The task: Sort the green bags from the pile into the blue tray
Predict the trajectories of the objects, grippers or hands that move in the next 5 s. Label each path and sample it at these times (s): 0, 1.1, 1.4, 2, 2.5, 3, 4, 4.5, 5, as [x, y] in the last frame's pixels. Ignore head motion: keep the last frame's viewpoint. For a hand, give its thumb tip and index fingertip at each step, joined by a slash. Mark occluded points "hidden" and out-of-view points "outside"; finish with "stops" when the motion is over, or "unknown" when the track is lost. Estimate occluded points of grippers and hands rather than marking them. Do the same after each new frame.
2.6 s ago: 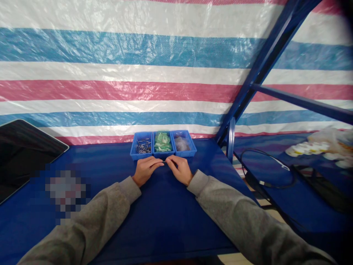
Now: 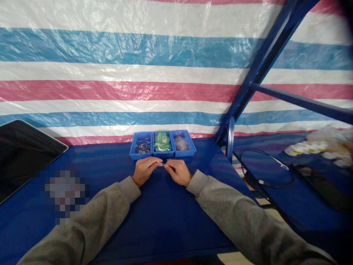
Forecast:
small dark metal hair clip: [163, 164] [158, 157] [155, 153] [162, 157] [163, 159] [149, 145] [163, 159] [164, 160] [162, 163]
left hand: [161, 165]/[162, 162] [157, 160]/[160, 159] [155, 157]/[156, 152] [158, 162]/[165, 157] [161, 164]/[161, 159] [147, 152]/[149, 147] [160, 160]/[161, 161] [161, 162]/[161, 162] [161, 163]/[157, 168]
right hand: [165, 166]/[168, 173] [167, 163]/[172, 172] [167, 163]/[173, 172] [169, 161]/[173, 171] [167, 162]/[164, 159] [168, 160]/[165, 159] [167, 160]/[166, 161] [166, 162]/[167, 169] [165, 165]/[165, 168]

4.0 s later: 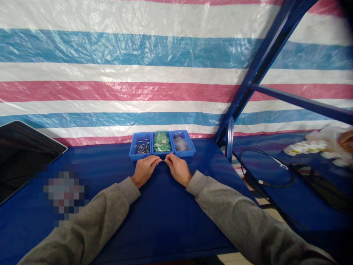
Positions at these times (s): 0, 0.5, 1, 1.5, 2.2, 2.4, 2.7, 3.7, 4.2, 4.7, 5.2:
small dark metal hair clip: [163, 160] [163, 160] [162, 163] [162, 156] [154, 161] [150, 160] [153, 160] [163, 158] [158, 161] [161, 154] [162, 160]
left hand: [160, 161]/[160, 161] [161, 162]/[161, 162] [160, 163]/[157, 168] [157, 160]/[160, 156] [160, 162]/[158, 162] [157, 160]/[157, 160] [158, 160]/[159, 160] [161, 162]/[162, 161] [158, 161]/[159, 161] [157, 159]/[161, 154] [162, 165]/[161, 156]
right hand: [167, 161]/[165, 161] [166, 162]/[167, 169] [164, 165]/[164, 169] [165, 163]/[168, 170] [162, 170]/[158, 166] [162, 170]/[158, 169] [163, 169]/[160, 169] [168, 160]/[164, 161] [162, 169]/[158, 165] [168, 160]/[164, 159] [166, 162]/[163, 163]

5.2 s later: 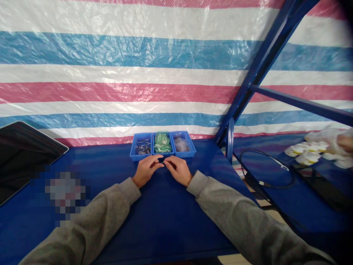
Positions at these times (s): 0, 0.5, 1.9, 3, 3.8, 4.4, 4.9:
right hand: [167, 163]/[163, 164] [169, 160]/[165, 160] [170, 160]/[167, 163] [163, 169]/[161, 169] [165, 166]/[162, 166] [164, 166]/[159, 160] [169, 161]/[164, 158]

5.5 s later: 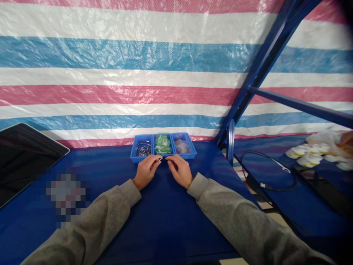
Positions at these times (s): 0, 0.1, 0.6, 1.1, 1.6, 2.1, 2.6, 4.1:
small dark metal hair clip: [163, 158] [163, 158] [164, 161] [163, 163] [162, 161] [163, 157] [164, 160] [146, 151]
left hand: [160, 163]/[162, 158] [160, 163]/[163, 161] [160, 164]/[164, 162] [161, 164]/[161, 164] [158, 161]/[161, 160] [159, 162]/[162, 156] [161, 163]/[163, 158] [146, 154]/[148, 151]

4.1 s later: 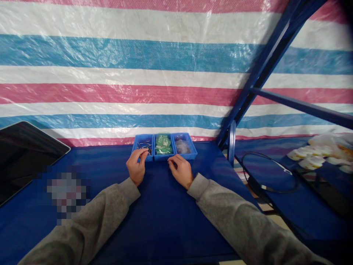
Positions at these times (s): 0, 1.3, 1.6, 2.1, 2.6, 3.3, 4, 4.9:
left hand: [147, 153]/[148, 151] [156, 163]/[161, 166] [156, 162]/[161, 164] [160, 164]/[164, 163] [161, 164]/[164, 163] [162, 163]/[163, 163] stops

